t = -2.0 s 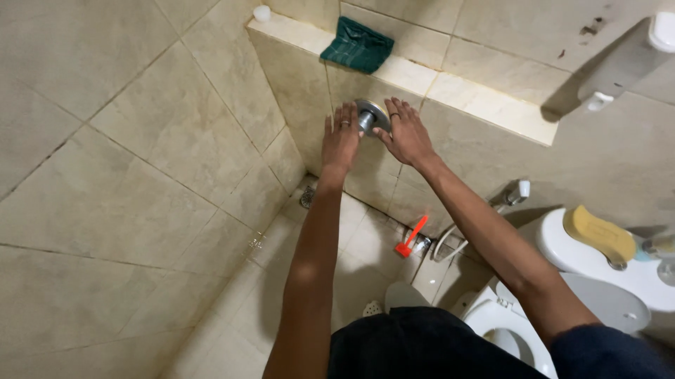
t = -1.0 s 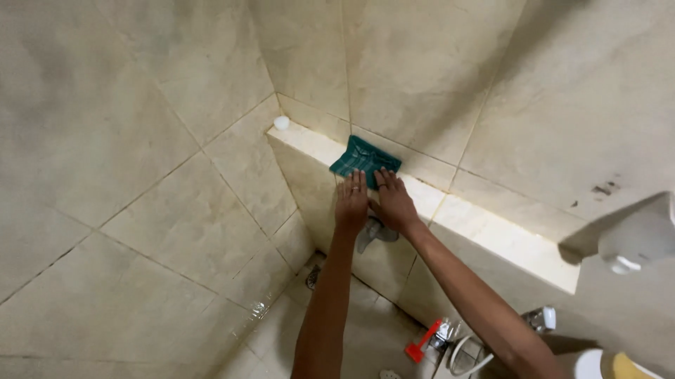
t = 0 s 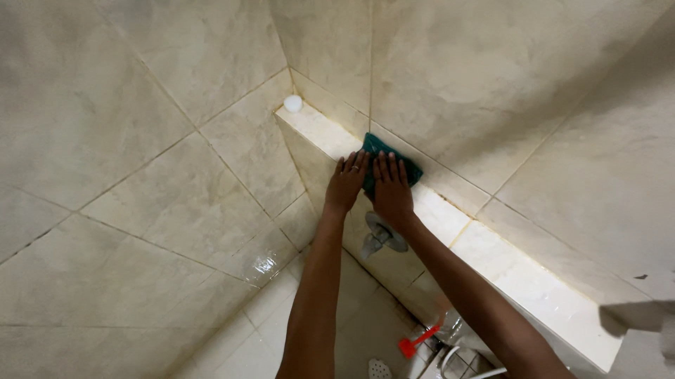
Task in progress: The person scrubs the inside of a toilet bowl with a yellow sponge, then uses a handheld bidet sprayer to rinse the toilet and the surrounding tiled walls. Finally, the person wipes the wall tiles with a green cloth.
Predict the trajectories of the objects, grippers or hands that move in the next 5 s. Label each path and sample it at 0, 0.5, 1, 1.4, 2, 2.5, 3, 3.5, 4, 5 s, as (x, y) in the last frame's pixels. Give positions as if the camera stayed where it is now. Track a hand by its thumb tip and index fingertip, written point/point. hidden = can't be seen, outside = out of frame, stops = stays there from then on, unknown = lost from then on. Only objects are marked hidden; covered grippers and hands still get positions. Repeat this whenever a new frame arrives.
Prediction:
green plaid cloth: (388, 165) (389, 163) (387, 162) (387, 169) (385, 169) (316, 200) (276, 226) (293, 243) (378, 274) (488, 311)
left hand: (358, 175)/(366, 153) (358, 179)/(366, 158) (357, 180)/(365, 156) (358, 176)/(367, 155) (354, 173)/(359, 153) (282, 193)/(284, 174) (230, 230)/(231, 210) (248, 250)/(252, 231) (345, 282)/(360, 268) (492, 356)/(519, 341)
right hand: (365, 192)/(376, 159) (368, 188)/(375, 160) (361, 186)/(368, 157) (361, 188)/(376, 157) (373, 185)/(368, 159) (302, 203)/(293, 181) (249, 239)/(238, 217) (265, 264)/(260, 242) (373, 306)/(369, 291) (526, 367)/(532, 347)

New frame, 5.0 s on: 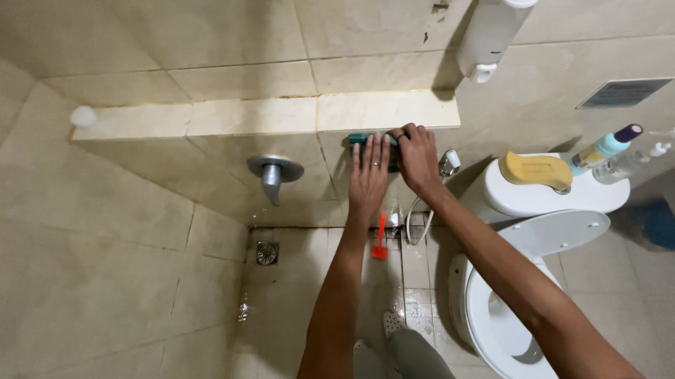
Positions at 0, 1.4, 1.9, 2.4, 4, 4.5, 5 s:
green plaid cloth: (380, 151) (397, 145) (403, 147) (409, 149) hidden hidden hidden
left hand: (383, 164)/(385, 137) (396, 142)/(389, 130) unknown
right hand: (400, 149)/(393, 132) (403, 146)/(409, 131) unknown

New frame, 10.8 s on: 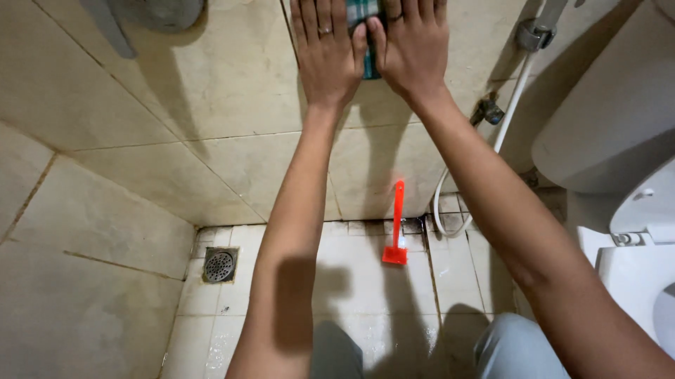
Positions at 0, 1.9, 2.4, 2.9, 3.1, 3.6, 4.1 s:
green plaid cloth: (366, 21) hidden hidden (448, 35) (444, 66) (438, 83) (448, 74)
left hand: (364, 22)/outside outside unknown
right hand: (377, 20)/outside (554, 12)/(559, 2) unknown

